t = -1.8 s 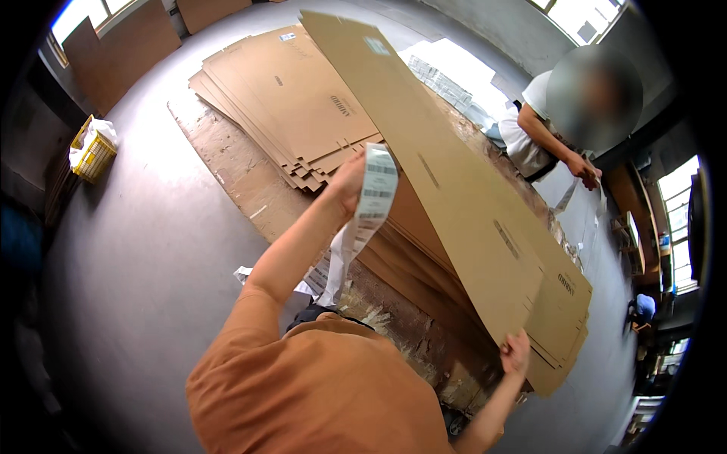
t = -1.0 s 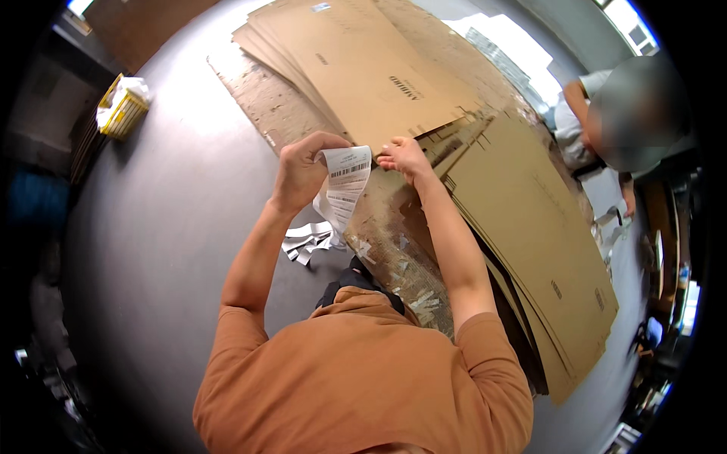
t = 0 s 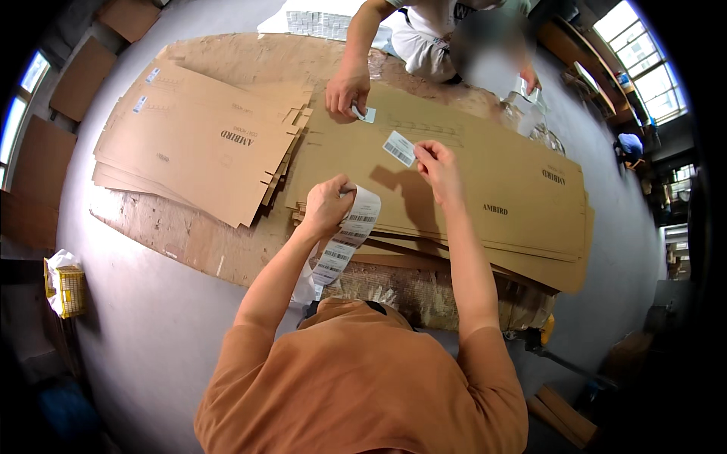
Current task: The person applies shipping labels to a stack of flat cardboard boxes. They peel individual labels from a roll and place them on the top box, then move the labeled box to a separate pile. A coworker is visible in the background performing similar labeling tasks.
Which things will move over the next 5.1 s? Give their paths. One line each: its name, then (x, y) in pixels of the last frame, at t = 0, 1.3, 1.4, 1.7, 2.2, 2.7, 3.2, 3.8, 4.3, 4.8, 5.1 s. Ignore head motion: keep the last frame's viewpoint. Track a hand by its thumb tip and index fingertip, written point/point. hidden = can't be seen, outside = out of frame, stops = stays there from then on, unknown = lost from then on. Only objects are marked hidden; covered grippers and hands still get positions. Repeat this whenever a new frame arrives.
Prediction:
white barcode label strip: (350, 233) (352, 232) (352, 232) (352, 231) (351, 231) (333, 236) (331, 232) (325, 245) (356, 267) (348, 271) (345, 240)
flat AMBIRD cardboard box: (454, 176) (454, 176) (454, 176) (454, 176) (454, 176) (465, 178) (452, 172) (444, 143) (377, 96) (249, 111) (189, 128)
small white barcode label: (399, 148) (362, 125) (362, 125) (358, 126) (363, 126) (382, 129) (354, 125) (318, 136) (253, 142) (161, 94) (144, 85)
left hand: (353, 193)/(350, 190) (358, 197)/(352, 193) (357, 198)/(352, 193) (356, 197)/(351, 194) (353, 197)/(347, 193) (333, 187)/(334, 180) (322, 187)/(320, 182) (315, 204)/(313, 197) (345, 231)/(339, 232) (346, 243)/(349, 230) (339, 213)/(333, 208)
right hand: (414, 151)/(412, 153) (375, 120)/(375, 122) (373, 120)/(374, 122) (370, 119)/(372, 122) (420, 134)/(433, 129) (568, 242)/(576, 247) (580, 231)/(581, 235) (562, 218)/(569, 220) (417, 243)/(416, 212) (371, 248)/(369, 237) (396, 185)/(395, 182)

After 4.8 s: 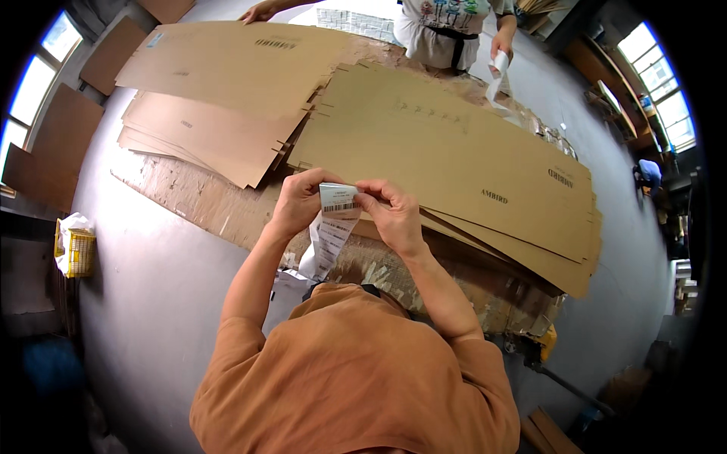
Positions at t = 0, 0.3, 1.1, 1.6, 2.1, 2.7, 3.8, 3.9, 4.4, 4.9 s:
white barcode label strip: (335, 221) (340, 201) (335, 190) (336, 195) (336, 194) (339, 195) (319, 201) (317, 205) (322, 207) (312, 204)
flat AMBIRD cardboard box: (269, 88) (213, 101) stops
flat AMBIRD cardboard box: (449, 153) (449, 153) (449, 153) (449, 153) (449, 153) (449, 153) (491, 173) (486, 172) (475, 178) (483, 187)
small white barcode label: (191, 66) (176, 62) stops
small white barcode label: hidden hidden (358, 189) (372, 160) (383, 122) (382, 122) (342, 102) (337, 102) (357, 101) (351, 98)
left hand: (337, 195)/(341, 183) (337, 175)/(333, 170) (340, 166)/(332, 168) (336, 160)/(329, 167) (335, 162)/(331, 166) (340, 164)/(335, 167) (315, 158)/(314, 154) (312, 159)/(311, 155) (321, 154)/(316, 150) (310, 151)/(311, 147)
right hand: (358, 199)/(358, 190) (390, 149)/(389, 147) (355, 154)/(356, 148) (369, 128)/(370, 131) (381, 104)/(384, 107) (380, 103)/(386, 105) (575, 242)/(583, 250) (574, 240)/(581, 248) (579, 261)/(586, 267) (573, 268)/(576, 274)

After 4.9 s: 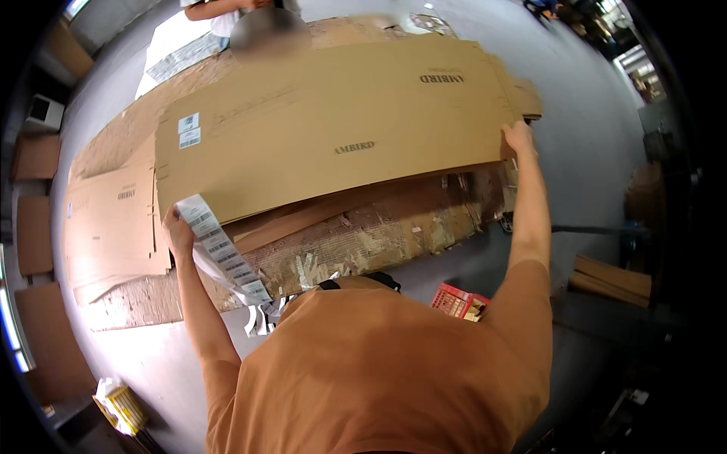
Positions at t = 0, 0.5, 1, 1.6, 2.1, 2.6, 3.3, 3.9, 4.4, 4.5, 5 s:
white barcode label strip: (218, 247) (212, 256) (217, 242) (176, 341) (134, 304) (188, 246) (218, 224) (217, 225) (216, 224) (210, 227) (192, 269)
flat AMBIRD cardboard box: (329, 125) (327, 124) (210, 161) (105, 231) (104, 241) stops
small white barcode label: (190, 137) (193, 142) (132, 150) (76, 235) (68, 240) stops
small white barcode label: hidden hidden hidden hidden (151, 266) (189, 226) (172, 146) (174, 144) (47, 233) stops
left hand: (184, 209)/(184, 204) (182, 229)/(185, 222) (190, 218)/(192, 209) (151, 360)/(144, 353) (117, 292)/(111, 283) (178, 225)/(182, 218) (204, 205)/(201, 206) (204, 206)/(200, 207) (203, 206)/(200, 204) (198, 210)/(197, 205) (176, 240)/(166, 225)
right hand: (504, 126)/(513, 129) (551, 94)/(544, 93) (566, 116)/(562, 99) (148, 215)/(157, 198) (121, 288)/(107, 264) (184, 219)/(186, 209) (220, 123)/(222, 125) (218, 122)/(222, 122) (218, 136)/(228, 117) (212, 174)/(215, 158) (196, 242)/(188, 229)

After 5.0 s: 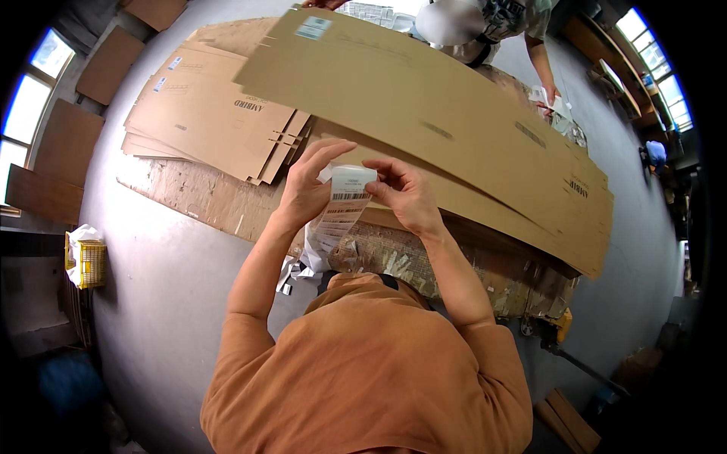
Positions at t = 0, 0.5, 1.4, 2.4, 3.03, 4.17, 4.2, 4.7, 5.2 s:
white barcode label strip: (343, 207) (353, 205) (363, 190) (365, 191) (364, 197) (350, 203) (358, 206) (368, 191) (213, 248)
flat AMBIRD cardboard box: (562, 221) (562, 221) (562, 221) (562, 221) (562, 221) (498, 170) (496, 169) (436, 144) (236, 107)
small white barcode label: (352, 187) (367, 175) (391, 101) (389, 102) (395, 104) (389, 95) (387, 96) (326, 64) (158, 95)
left hand: (349, 170)/(352, 151) (346, 177)/(343, 173) (356, 168)/(353, 169) (358, 167)/(354, 167) (359, 166)/(354, 165) (354, 170)/(356, 165) (356, 175)/(362, 172) (360, 157)/(368, 155) (165, 237)/(162, 220)
right hand: (367, 187)/(364, 169) (392, 173)/(392, 168) (402, 98)/(402, 100) (402, 97)/(400, 98) (433, 103)/(447, 102) (616, 250)/(615, 256) (618, 249)/(617, 256) (618, 271)/(620, 260) (325, 111)/(335, 99)

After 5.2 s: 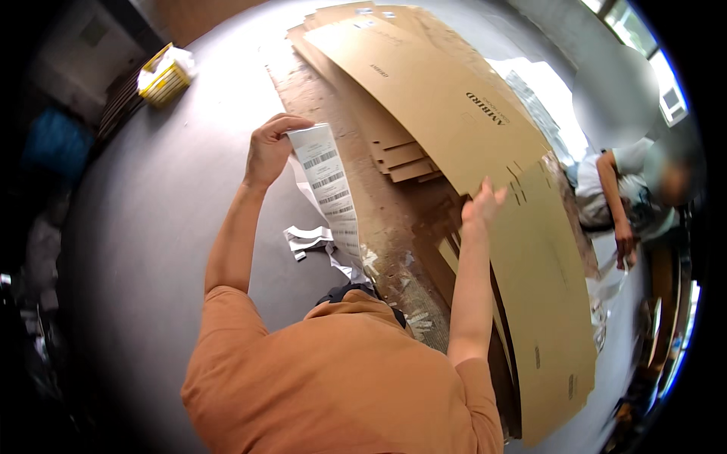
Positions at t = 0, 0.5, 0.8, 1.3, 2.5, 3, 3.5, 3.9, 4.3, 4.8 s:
white barcode label strip: (327, 187) (385, 187) (459, 226) (463, 250) hidden (463, 246) stops
flat AMBIRD cardboard box: (426, 102) (397, 95) stops
small white barcode label: hidden hidden (475, 212) (532, 250) (525, 260) (522, 257) (521, 258) (519, 257) (519, 256) (524, 220)
left hand: (295, 137)/(309, 123) (393, 158)/(392, 153) (478, 208)/(476, 202) (489, 229)/(487, 225) unknown
right hand: (488, 175)/(497, 172) (432, 175)/(435, 153) (496, 220)/(498, 216) (541, 261)/(539, 261) (533, 268)/(530, 269) (531, 265)/(528, 266) (530, 265)/(527, 266) (529, 265)/(525, 266) (529, 264)/(526, 266) (533, 224)/(530, 227)

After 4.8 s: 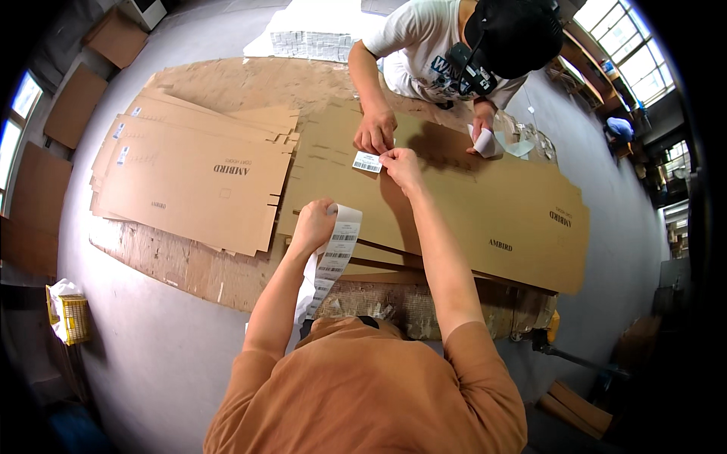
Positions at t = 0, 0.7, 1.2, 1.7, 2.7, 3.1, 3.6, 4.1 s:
small white barcode label: (368, 162) (390, 218) (387, 219) stops
right hand: (380, 157)/(379, 161) (398, 211)/(397, 213) stops

